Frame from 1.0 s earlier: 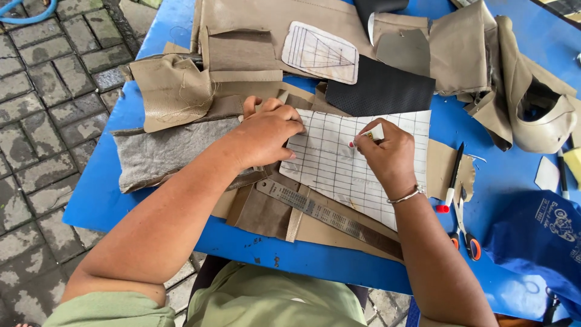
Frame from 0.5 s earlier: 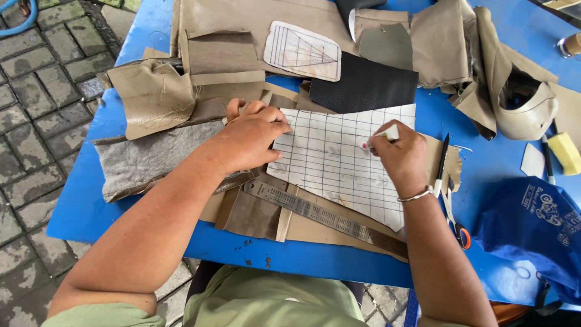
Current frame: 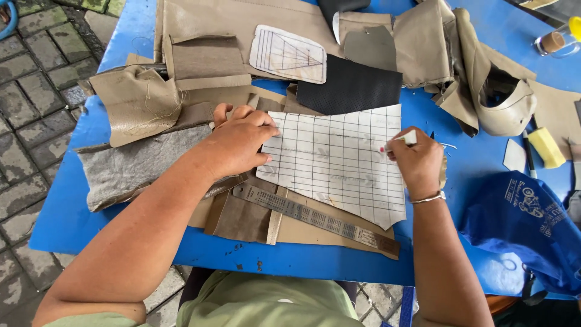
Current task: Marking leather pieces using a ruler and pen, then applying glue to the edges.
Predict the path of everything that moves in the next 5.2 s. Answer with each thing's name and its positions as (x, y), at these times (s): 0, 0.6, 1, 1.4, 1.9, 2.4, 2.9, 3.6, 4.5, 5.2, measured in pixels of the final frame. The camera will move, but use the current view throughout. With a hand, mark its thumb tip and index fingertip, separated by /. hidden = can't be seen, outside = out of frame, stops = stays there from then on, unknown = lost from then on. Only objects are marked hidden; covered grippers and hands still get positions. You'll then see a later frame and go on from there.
small white glue tube with red tip: (402, 140) (411, 139) (288, 109) (307, 111) (335, 115) (346, 121) (366, 123) (393, 129) (425, 133) (299, 104)
left hand: (269, 160)/(272, 135) (266, 165)/(278, 163) (279, 169)/(279, 167) (278, 169)/(282, 166) (279, 172)/(290, 156) (277, 174)/(289, 155) (276, 175)/(287, 156) (276, 175)/(288, 155) (276, 174)/(288, 156) (278, 170)/(289, 154)
right hand: (396, 144)/(392, 143) (401, 141)/(400, 138) (279, 117)/(278, 111) (303, 117)/(299, 115) (328, 122)/(327, 121) (339, 128)/(337, 126) (359, 127)/(357, 125) (381, 135)/(381, 131) (418, 134)/(415, 133) (293, 108)/(290, 106)

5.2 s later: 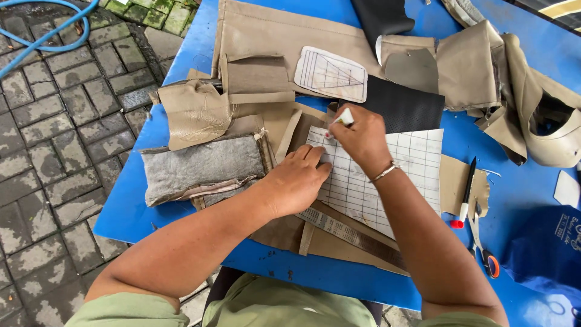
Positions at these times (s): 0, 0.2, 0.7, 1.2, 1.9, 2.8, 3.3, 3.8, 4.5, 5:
small white glue tube with red tip: (341, 121) (370, 126) (401, 135) (430, 143) (469, 158) (376, 125) (413, 133) (441, 142) (470, 145) (444, 131)
right hand: (335, 124)/(332, 123) (365, 133)/(361, 131) (392, 141)/(390, 139) (418, 147)/(416, 143) (460, 159)/(460, 158) (368, 129)/(367, 127) (405, 139)/(403, 136) (433, 147)/(431, 145) (462, 148)/(461, 147) (437, 133)/(437, 132)

